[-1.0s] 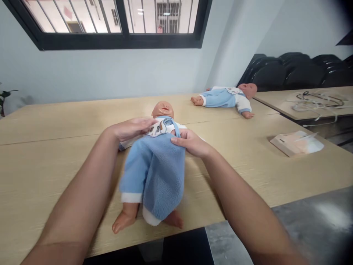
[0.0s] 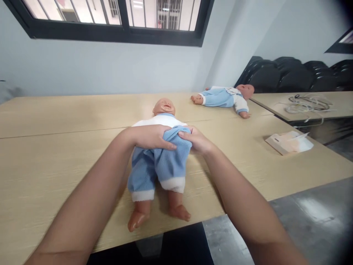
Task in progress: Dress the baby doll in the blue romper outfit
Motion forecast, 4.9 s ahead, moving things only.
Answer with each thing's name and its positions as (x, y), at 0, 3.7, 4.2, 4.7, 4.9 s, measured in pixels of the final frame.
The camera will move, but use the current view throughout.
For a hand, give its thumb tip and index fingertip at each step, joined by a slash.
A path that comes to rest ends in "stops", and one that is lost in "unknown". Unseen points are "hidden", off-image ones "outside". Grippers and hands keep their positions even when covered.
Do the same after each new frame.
blue fleece romper: (160, 160) hidden (177, 183) (183, 180) (183, 183)
right hand: (178, 134)/(170, 134) (185, 138)/(191, 161) (176, 158)/(174, 148) (192, 151)/(180, 150) (192, 152)/(184, 153)

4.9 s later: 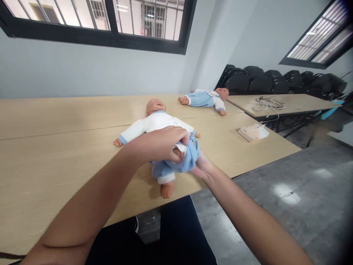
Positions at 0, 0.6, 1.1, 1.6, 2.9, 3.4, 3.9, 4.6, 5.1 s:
baby doll in white top: (161, 132) (162, 132) (169, 133) (172, 133) (175, 135) (169, 136) (170, 136) (167, 139) (169, 141)
blue fleece romper: (176, 160) (174, 162) (178, 152) (173, 139) (181, 148) (178, 149) (176, 150) (174, 156) (176, 153)
left hand: (178, 156)/(182, 146) (189, 153)/(195, 142) (183, 144)/(181, 135) (192, 180)/(197, 174) (167, 135)/(162, 131) unknown
right hand: (182, 138)/(176, 139) (188, 138)/(177, 137) (195, 138)/(188, 139) (178, 116)/(179, 120) (199, 173)/(196, 168) (187, 179)/(183, 163) (187, 179)/(184, 162) (142, 134)/(136, 130) (154, 116)/(145, 104)

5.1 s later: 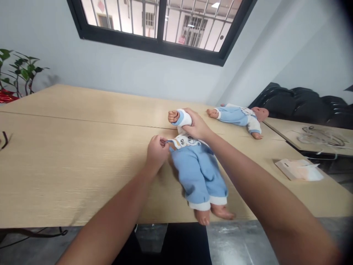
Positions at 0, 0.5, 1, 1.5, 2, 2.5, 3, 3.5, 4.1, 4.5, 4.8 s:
baby doll in white top: (193, 156) (195, 157) (197, 161) (196, 164) (193, 160) (196, 159) (196, 159) (196, 161) (197, 161) (195, 157) (192, 159)
blue fleece romper: (197, 170) (197, 174) (197, 179) (195, 182) (192, 179) (193, 178) (193, 178) (194, 181) (194, 182) (192, 175) (190, 180)
left hand: (167, 144)/(167, 143) (169, 144)/(172, 147) (172, 144)/(172, 142) (172, 142)/(176, 143) (182, 146)/(178, 137) (181, 146)/(181, 138) (183, 149)/(185, 142) (187, 153)/(188, 149) (186, 153)/(187, 150) (181, 149)/(179, 144) (180, 149)/(175, 137)
right hand: (184, 126)/(177, 113) (192, 133)/(185, 128) (195, 136)/(189, 133) (187, 141)/(183, 136) (193, 135)/(190, 129) (195, 136)/(193, 138) (195, 144)/(195, 143) (185, 141)/(204, 143) (179, 141)/(198, 144) (183, 131)/(192, 135) (174, 143)/(180, 150)

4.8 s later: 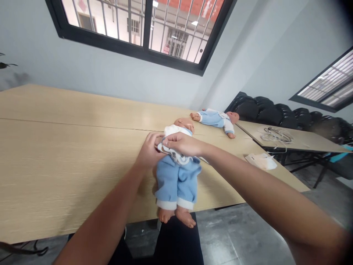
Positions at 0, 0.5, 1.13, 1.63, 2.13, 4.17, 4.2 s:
baby doll in white top: (179, 157) (177, 156) (179, 155) (182, 157) (181, 156) (187, 163) (179, 160)
blue fleece romper: (178, 175) (176, 176) (177, 178) (184, 177) (193, 174) stops
left hand: (168, 149)/(163, 137) (161, 154)/(156, 149) (155, 174)/(163, 162) (163, 162)/(164, 161) (172, 184)/(175, 175) unknown
right hand: (163, 142)/(169, 149) (168, 139)/(164, 135) (172, 206)/(168, 195) (184, 213)/(183, 209) (227, 203)/(225, 195) (170, 257)/(173, 249) (171, 260)/(173, 248)

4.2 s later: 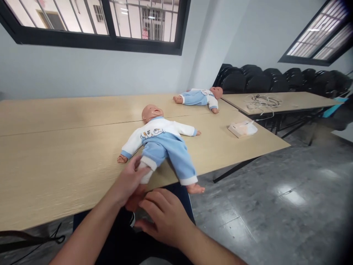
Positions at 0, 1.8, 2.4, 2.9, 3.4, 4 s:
baby doll in white top: (159, 142) (155, 137) (154, 137) (154, 137) (157, 139) (156, 141)
blue fleece romper: (166, 150) (149, 148) (142, 145) (153, 139) (155, 142) (157, 146)
left hand: (148, 163)/(145, 152) (116, 175)/(114, 169) (99, 169)/(107, 167) (90, 171)/(96, 170) (122, 173)/(126, 170) (181, 204)/(184, 195)
right hand: (142, 216)/(143, 207) (174, 148)/(177, 146) (164, 143)/(165, 141) (175, 130)/(177, 132) unknown

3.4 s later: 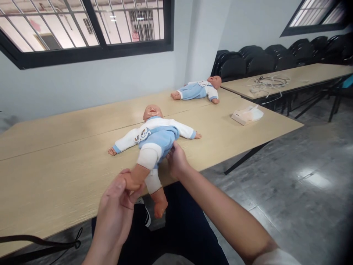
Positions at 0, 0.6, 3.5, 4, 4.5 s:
baby doll in white top: (156, 139) (156, 141) (150, 131) (152, 134) (155, 136)
blue fleece romper: (156, 142) (158, 146) (150, 133) (156, 139) (158, 142)
left hand: (125, 176)/(129, 173) (188, 200)/(190, 191) (129, 145)/(128, 142) (138, 131)/(137, 133) (134, 134)/(134, 130)

